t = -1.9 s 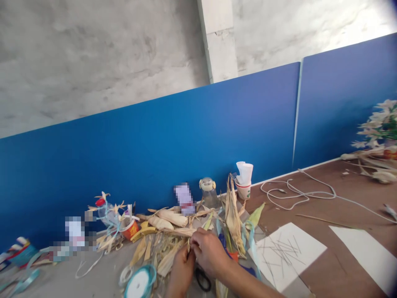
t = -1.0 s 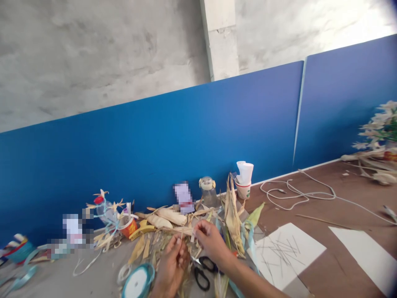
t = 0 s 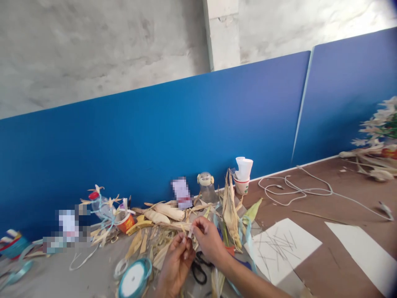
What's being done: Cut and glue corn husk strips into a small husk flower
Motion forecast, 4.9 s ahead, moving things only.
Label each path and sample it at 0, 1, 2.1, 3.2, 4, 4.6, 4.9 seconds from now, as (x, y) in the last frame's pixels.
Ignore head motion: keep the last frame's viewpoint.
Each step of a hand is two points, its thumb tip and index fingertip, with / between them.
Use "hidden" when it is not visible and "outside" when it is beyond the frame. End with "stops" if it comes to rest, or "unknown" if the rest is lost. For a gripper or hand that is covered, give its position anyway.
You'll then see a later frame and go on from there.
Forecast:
blue hot glue gun: (241, 261) (241, 261) hidden (219, 253) (206, 228) (195, 248) (194, 248)
small corn husk flower piece: (189, 233) (191, 236) (184, 230) (177, 232) stops
left hand: (188, 238)/(186, 240) (192, 239)/(189, 240) (183, 234)/(181, 236) (178, 234)/(178, 234) stops
right hand: (194, 227)/(193, 229) (194, 228)/(193, 231) (194, 228)/(193, 229) (237, 267)/(227, 255) (209, 246)/(202, 243) (199, 258)/(201, 256) (199, 259)/(203, 257)

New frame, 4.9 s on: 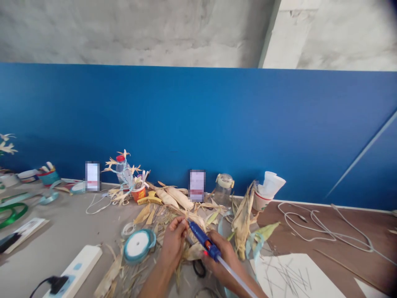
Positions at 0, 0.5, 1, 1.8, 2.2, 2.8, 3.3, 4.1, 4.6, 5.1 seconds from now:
blue hot glue gun: (205, 240) (205, 240) (205, 240) (205, 240) (206, 240) (211, 234) (213, 231) (206, 244) (203, 249) (202, 249)
right hand: (204, 252)/(208, 252) (206, 252)/(210, 251) (206, 252)/(211, 251) (205, 253)/(211, 252) (205, 252)/(211, 251) (208, 243)/(214, 245) (209, 239)/(213, 241) (214, 260)/(209, 247) (212, 264)/(207, 252) (211, 264)/(206, 252)

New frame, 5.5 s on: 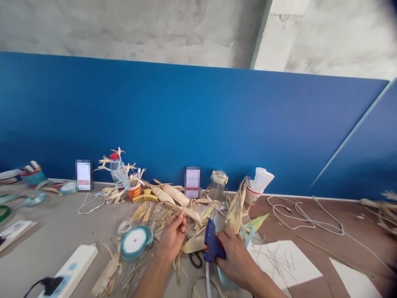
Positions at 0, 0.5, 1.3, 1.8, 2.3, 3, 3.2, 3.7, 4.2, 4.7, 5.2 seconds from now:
blue hot glue gun: (212, 243) (225, 256) (225, 263) stops
small corn husk flower piece: (184, 213) (186, 213) (191, 218) (191, 219) (191, 219) (192, 220) (191, 219) (191, 220) (192, 220) (192, 219) (195, 220)
left hand: (185, 215)/(183, 218) (187, 217)/(185, 217) (192, 219)/(190, 220) (193, 222)/(190, 222) (193, 226)/(190, 225) (196, 222)/(191, 224) (195, 221)/(190, 223) (195, 220)/(192, 224) (195, 222)/(193, 224) (192, 218)/(188, 220) (197, 223)/(194, 224)
right hand: (220, 256)/(217, 247) (235, 263)/(227, 253) (193, 219)/(191, 220) (193, 222)/(190, 223) (193, 222)/(192, 224) (195, 223)/(191, 224) (195, 221)/(192, 225) (194, 221)/(192, 225) (196, 222)/(194, 225) (200, 211)/(197, 213) (197, 215)/(197, 221)

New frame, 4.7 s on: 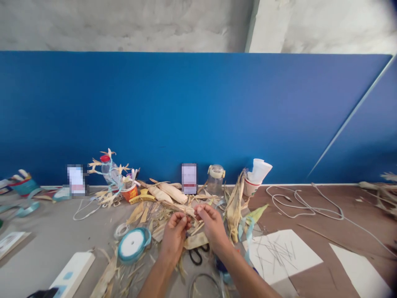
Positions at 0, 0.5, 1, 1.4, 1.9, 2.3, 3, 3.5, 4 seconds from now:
small corn husk flower piece: (189, 218) (192, 218) (194, 218) (194, 220) (194, 221) (195, 222) (194, 220) (195, 223) (195, 223)
left hand: (189, 217)/(185, 218) (194, 221)/(191, 222) (193, 221)/(190, 223) (192, 223)/(195, 224) (197, 224)/(193, 226) (197, 226)/(194, 226) (197, 225)/(194, 226) (197, 227)/(194, 227) (196, 227)/(193, 230)
right hand: (197, 209)/(194, 211) (193, 213)/(194, 219) (195, 215)/(198, 222) (197, 214)/(197, 223) (198, 219)/(195, 226) (199, 222)/(195, 225) (193, 220)/(195, 224) (197, 223)/(196, 226) (198, 220)/(199, 221)

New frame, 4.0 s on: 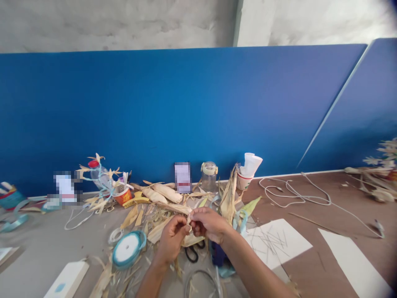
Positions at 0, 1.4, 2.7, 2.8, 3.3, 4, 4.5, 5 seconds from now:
small corn husk flower piece: (189, 222) (190, 224) (188, 222) (187, 222) (189, 221) (182, 215) stops
left hand: (190, 226)/(188, 228) (191, 227)/(188, 229) (189, 225)/(188, 229) (190, 225)/(188, 229) (190, 225)/(188, 228) (182, 218)/(183, 217) (181, 218)/(182, 221) (180, 224)/(179, 226)
right hand: (191, 218)/(192, 219) (184, 211)/(192, 221) (184, 212)/(192, 223) (183, 211)/(192, 222) (189, 202)/(193, 215) (186, 208)/(189, 218) (187, 207)/(189, 216) (186, 213)/(189, 219)

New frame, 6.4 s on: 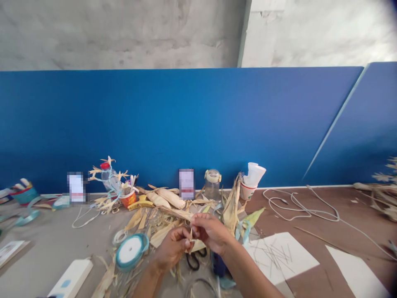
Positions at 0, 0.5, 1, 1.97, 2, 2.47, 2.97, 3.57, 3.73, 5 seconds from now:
black-handled scissors: (194, 257) (194, 257) (194, 257) (192, 247) (193, 247) (199, 253) (201, 237) (194, 237) (194, 237) (206, 242)
small corn husk flower piece: (190, 232) (179, 219) (173, 216) (171, 215) (170, 215) (167, 211) (171, 213) (178, 216) (179, 217) (182, 219)
left hand: (190, 241)/(188, 242) (179, 222)/(180, 226) (174, 218)/(176, 223) (169, 215)/(175, 217) (169, 215)/(175, 217) (167, 214)/(169, 216) (172, 215)/(174, 215) (179, 220)/(181, 220) stops
right hand: (190, 221)/(194, 226) (195, 214)/(200, 219) (190, 233)/(197, 246) (201, 254)/(194, 233) (201, 255)/(195, 234) (204, 261)/(201, 256) (200, 246)/(197, 235) (193, 248)/(188, 242) (193, 246)/(189, 242) (212, 245)/(203, 250)

